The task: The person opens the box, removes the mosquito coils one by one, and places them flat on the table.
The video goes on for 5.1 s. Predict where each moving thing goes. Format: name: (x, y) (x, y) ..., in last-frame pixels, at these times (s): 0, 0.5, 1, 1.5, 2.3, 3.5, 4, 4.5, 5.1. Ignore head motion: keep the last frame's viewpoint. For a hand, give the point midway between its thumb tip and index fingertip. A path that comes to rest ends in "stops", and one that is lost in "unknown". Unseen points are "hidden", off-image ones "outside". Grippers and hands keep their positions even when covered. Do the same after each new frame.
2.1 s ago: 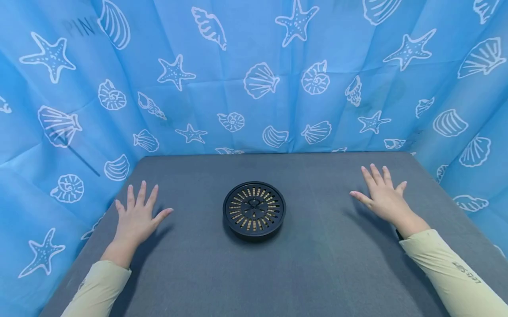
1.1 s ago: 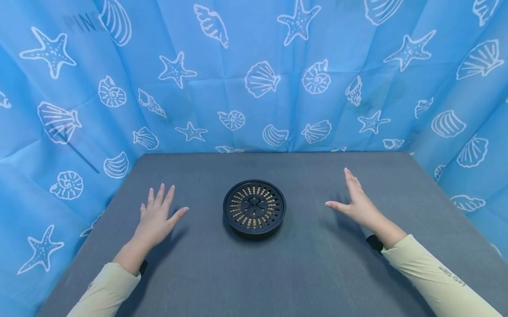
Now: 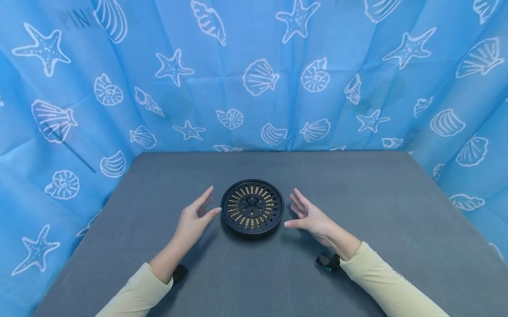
black slotted round lid: (252, 206) (252, 206) (252, 206) (254, 206) (254, 206) (255, 206) (254, 206) (251, 202) (235, 200)
left hand: (222, 197) (241, 194) (252, 193) (255, 192) (256, 193) (256, 194) (256, 193) (251, 187) (234, 187)
right hand: (296, 204) (285, 210) unknown

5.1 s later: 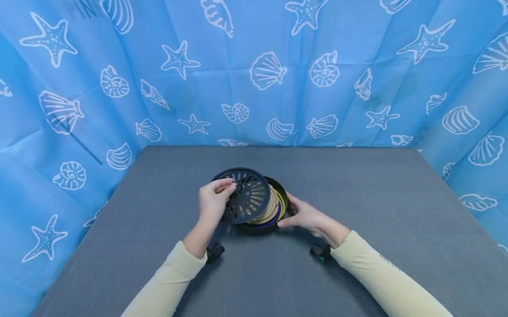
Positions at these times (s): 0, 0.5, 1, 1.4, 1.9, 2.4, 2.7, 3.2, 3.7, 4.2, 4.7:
black slotted round lid: (240, 195) (225, 197) (210, 198) (198, 199) (190, 199) (184, 199) (181, 202) (179, 203) stops
left hand: (239, 182) (224, 184) (208, 186) (197, 187) (188, 185) (181, 187) (179, 189) (177, 192) (172, 190) (186, 183) (223, 187)

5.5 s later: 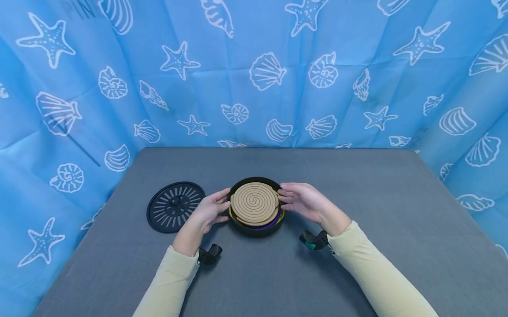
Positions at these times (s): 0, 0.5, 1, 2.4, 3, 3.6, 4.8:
tan spiral mosquito coil: (255, 203) (253, 203) (251, 204) (274, 186) (296, 165) (304, 165) (301, 170)
right hand: (287, 185) (287, 185) (274, 188) (295, 178) (319, 162) (324, 165) (331, 166)

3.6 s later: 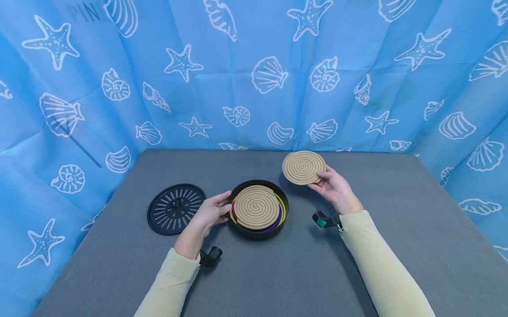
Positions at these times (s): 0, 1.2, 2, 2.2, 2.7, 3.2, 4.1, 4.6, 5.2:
right hand: (325, 167) (331, 168) (343, 172) (344, 173) (331, 175) (307, 180) (291, 182) (289, 184) (287, 184)

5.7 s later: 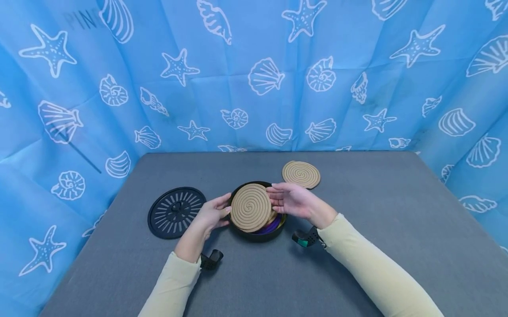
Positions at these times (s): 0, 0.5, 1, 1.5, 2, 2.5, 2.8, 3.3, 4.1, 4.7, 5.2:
tan spiral mosquito coil: (251, 208) (252, 208) (258, 204) (275, 192) (294, 181) (315, 180) (323, 180) (339, 176) (349, 173) stops
right hand: (272, 188) (264, 201) (276, 198) (294, 187) (314, 177) (336, 177) (342, 178) (358, 176) (368, 175) stops

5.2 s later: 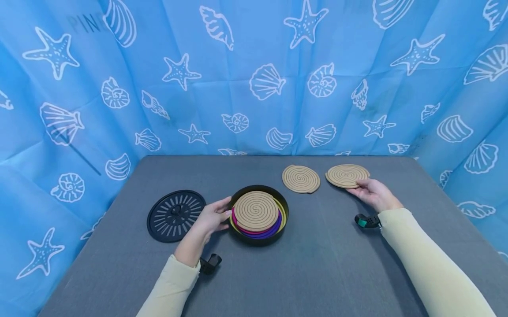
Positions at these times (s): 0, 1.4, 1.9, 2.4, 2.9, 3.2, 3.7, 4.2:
right hand: (366, 180) (378, 184) (379, 188) (370, 187) (355, 188) (345, 191) (327, 195) (311, 198)

